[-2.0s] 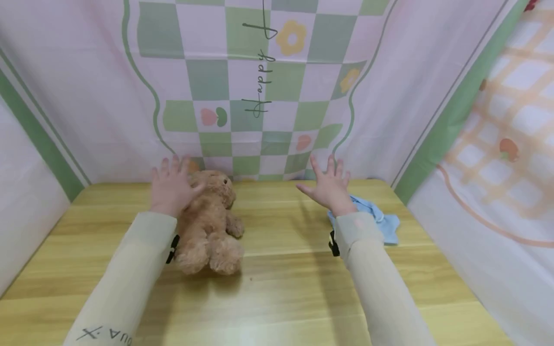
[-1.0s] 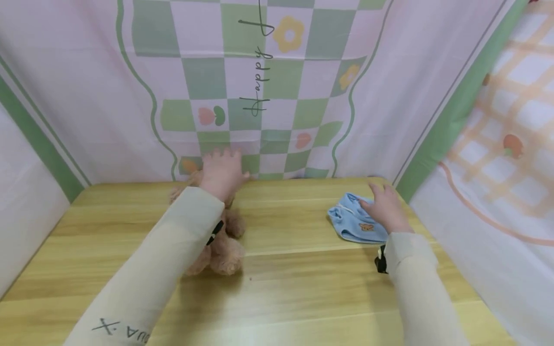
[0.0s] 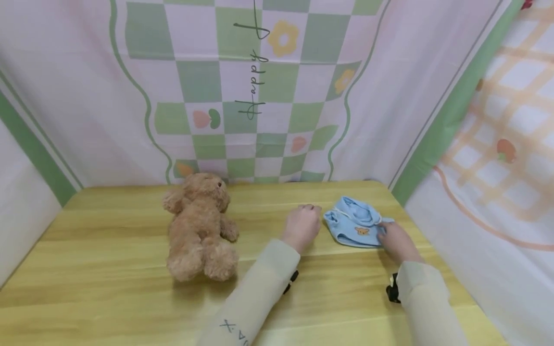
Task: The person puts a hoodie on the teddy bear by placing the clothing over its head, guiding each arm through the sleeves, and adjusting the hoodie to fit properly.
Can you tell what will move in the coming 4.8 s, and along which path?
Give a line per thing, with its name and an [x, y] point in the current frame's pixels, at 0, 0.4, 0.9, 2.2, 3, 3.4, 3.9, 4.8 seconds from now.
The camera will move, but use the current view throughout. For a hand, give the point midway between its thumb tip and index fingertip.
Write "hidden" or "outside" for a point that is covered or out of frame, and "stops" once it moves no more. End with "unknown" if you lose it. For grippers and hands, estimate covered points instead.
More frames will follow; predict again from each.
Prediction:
light blue toy hoodie: [356, 224] [355, 223] [356, 217] [352, 226] [341, 224] [328, 208] [293, 191] [210, 202]
left hand: [328, 216] [339, 230] [350, 238] [336, 237] [322, 233] [313, 205] [282, 181] [204, 192]
right hand: [388, 230] [386, 230] [387, 229] [371, 230] [360, 220] [352, 202] [326, 185] [251, 202]

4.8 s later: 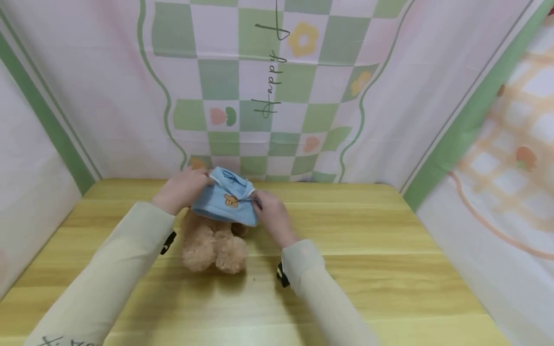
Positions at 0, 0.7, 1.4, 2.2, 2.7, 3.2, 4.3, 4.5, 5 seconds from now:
brown teddy bear: [212, 234] [212, 234] [202, 235] [222, 234] [247, 238] [263, 241] [269, 235] stops
light blue toy hoodie: [227, 197] [214, 201] [214, 202] [233, 201] [251, 202] [267, 205] [273, 205] stops
left hand: [219, 187] [206, 197] [207, 200] [224, 202] [243, 207] [257, 210] [269, 216] [267, 220] [263, 214]
right hand: [263, 200] [245, 212] [247, 213] [267, 212] [287, 211] [303, 214] [306, 219] [302, 221] [302, 205]

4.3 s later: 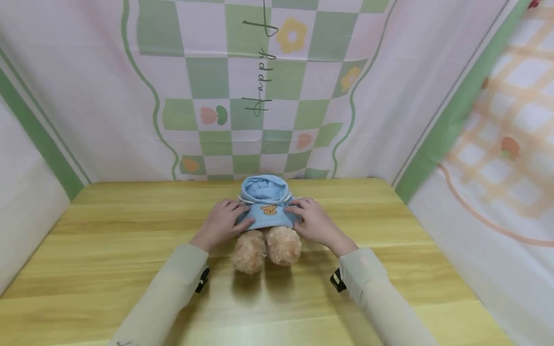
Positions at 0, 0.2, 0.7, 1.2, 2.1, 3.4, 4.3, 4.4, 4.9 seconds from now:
brown teddy bear: [267, 241] [267, 241] [267, 241] [267, 241] [267, 241] [267, 241] [267, 241] [267, 241] [265, 222]
light blue toy hoodie: [267, 203] [265, 202] [264, 201] [265, 195] [269, 174] [263, 188] [266, 177] stops
left hand: [263, 215] [262, 219] [257, 212] [258, 197] [259, 169] [259, 189] [258, 179] [258, 183] [263, 190]
right hand: [300, 215] [296, 218] [296, 202] [300, 198] [299, 170] [291, 187] [296, 175] [295, 178] [293, 182]

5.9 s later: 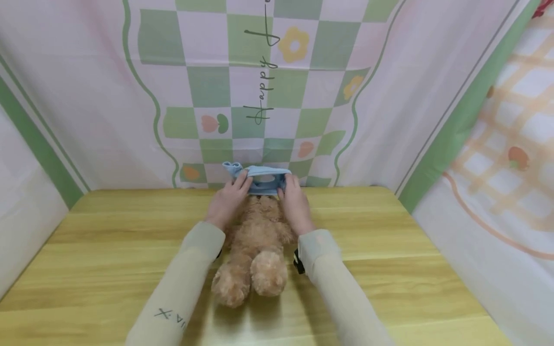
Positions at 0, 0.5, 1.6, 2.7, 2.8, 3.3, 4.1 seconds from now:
brown teddy bear: [257, 238] [257, 238] [246, 250] stops
light blue toy hoodie: [264, 180] [262, 185] [254, 195] [256, 198] stops
left hand: [258, 184] [253, 192] [249, 202] [252, 205] [255, 208] [255, 211] [255, 216]
right hand: [293, 180] [290, 187] [286, 206] [287, 210] [287, 214] [282, 217] [282, 218]

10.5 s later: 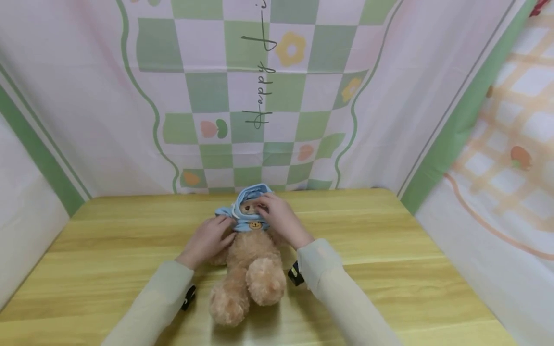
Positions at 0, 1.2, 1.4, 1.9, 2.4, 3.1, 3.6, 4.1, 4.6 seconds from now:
brown teddy bear: [250, 251] [249, 250] [250, 250] [250, 251] [251, 251] [256, 248] [263, 248] [276, 240] [283, 244]
light blue toy hoodie: [246, 214] [243, 217] [245, 217] [249, 217] [253, 217] [255, 211] [257, 208] [262, 194] [258, 199]
left hand: [248, 229] [246, 234] [249, 231] [249, 230] [249, 230] [262, 234] [264, 231] [274, 223] [268, 225]
right hand: [263, 207] [269, 212] [268, 211] [275, 210] [285, 241] [287, 231] [288, 225] [295, 211] [286, 214]

